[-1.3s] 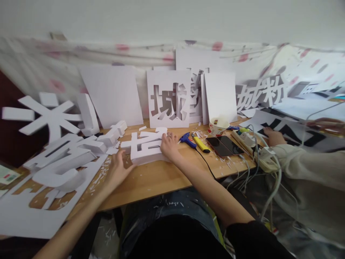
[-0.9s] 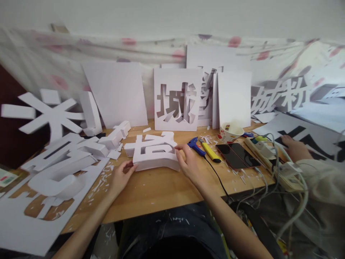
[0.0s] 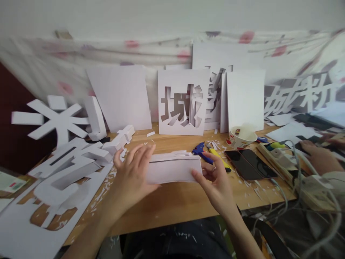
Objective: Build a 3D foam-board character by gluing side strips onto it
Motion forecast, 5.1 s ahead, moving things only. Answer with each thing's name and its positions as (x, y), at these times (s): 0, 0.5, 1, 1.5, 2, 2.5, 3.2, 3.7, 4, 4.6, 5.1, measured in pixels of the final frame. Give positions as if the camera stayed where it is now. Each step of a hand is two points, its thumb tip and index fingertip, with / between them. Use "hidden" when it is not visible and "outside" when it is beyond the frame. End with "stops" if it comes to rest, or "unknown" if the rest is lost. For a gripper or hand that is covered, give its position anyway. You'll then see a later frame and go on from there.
white 3D foam-board character: (168, 166) (165, 174) (160, 173) (159, 170) (160, 166) (162, 172) (159, 177) (160, 181) (160, 178) (156, 160) (159, 155)
left hand: (157, 178)/(157, 150) (163, 187)/(156, 171) (147, 183)/(149, 166) (149, 180)/(150, 166) (155, 177)/(151, 156) (158, 177)/(155, 166) (157, 182)/(155, 164) (154, 187)/(155, 174) (153, 183)/(155, 170) (155, 158)/(149, 135) (159, 135)/(158, 139)
right hand: (193, 169)/(202, 155) (165, 184)/(159, 166) (164, 181)/(160, 164) (165, 180)/(160, 162) (163, 178)/(160, 158) (163, 180)/(161, 164) (166, 184)/(162, 167) (166, 190)/(163, 173) (166, 189)/(163, 168) (162, 163)/(163, 156) (158, 150)/(161, 140)

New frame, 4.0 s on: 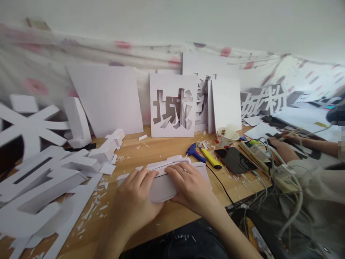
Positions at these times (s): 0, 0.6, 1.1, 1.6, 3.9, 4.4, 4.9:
white 3D foam-board character: (163, 182) (158, 164) (158, 158) (154, 157) hidden (155, 155) (151, 154)
left hand: (156, 188)/(158, 174) (158, 162)/(151, 139) (158, 139)/(155, 142) (154, 133)/(154, 139) unknown
right hand: (168, 193)/(165, 171) (163, 166)/(163, 160) (157, 154)/(159, 143) (153, 154)/(156, 141) unknown

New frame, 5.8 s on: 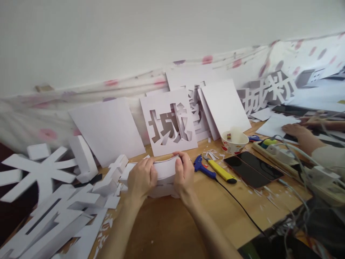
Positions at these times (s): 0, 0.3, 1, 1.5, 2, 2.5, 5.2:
white 3D foam-board character: (159, 178) (161, 174) (159, 189) (161, 188) (161, 185) (163, 182) hidden
left hand: (152, 166)/(157, 164) (152, 166)/(157, 166) (148, 176)/(156, 172) (151, 172)/(158, 170) (150, 171)/(153, 153) (152, 170)/(159, 167) unknown
right hand: (178, 159)/(173, 155) (181, 166)/(174, 159) (192, 195)/(179, 179) (182, 187)/(177, 180) (179, 187)/(176, 179) (196, 182)/(189, 171) (188, 222)/(192, 227)

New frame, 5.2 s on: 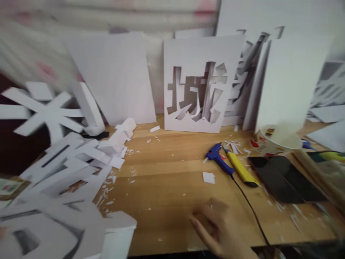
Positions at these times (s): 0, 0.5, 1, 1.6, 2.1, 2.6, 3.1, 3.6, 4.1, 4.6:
white 3D foam-board character: hidden hidden (57, 241) (164, 219) (157, 206) (155, 201) (157, 208) (158, 212) (159, 212) (157, 208)
small white foam-board scrap: hidden (121, 145) (138, 151) (207, 183) (161, 169) (152, 169) (160, 180) (164, 186) (167, 193) (158, 182)
right hand: (192, 216)/(193, 219) (123, 155)/(119, 152) (137, 153)/(136, 149) (210, 183)/(202, 186) (170, 169)/(166, 171) (163, 166)/(152, 167) (172, 176)/(161, 179) (179, 180)/(168, 188) (185, 187)/(173, 200) (167, 175)/(161, 184)

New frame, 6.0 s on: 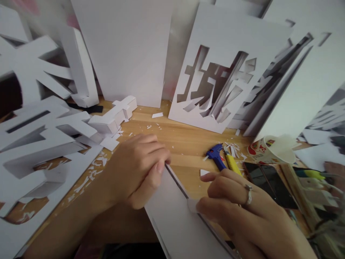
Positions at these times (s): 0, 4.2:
white 3D foam-board character: (175, 216) (191, 240)
small white foam-board scrap: (193, 206) (249, 178)
right hand: (220, 209)/(201, 213) (197, 226)/(195, 209)

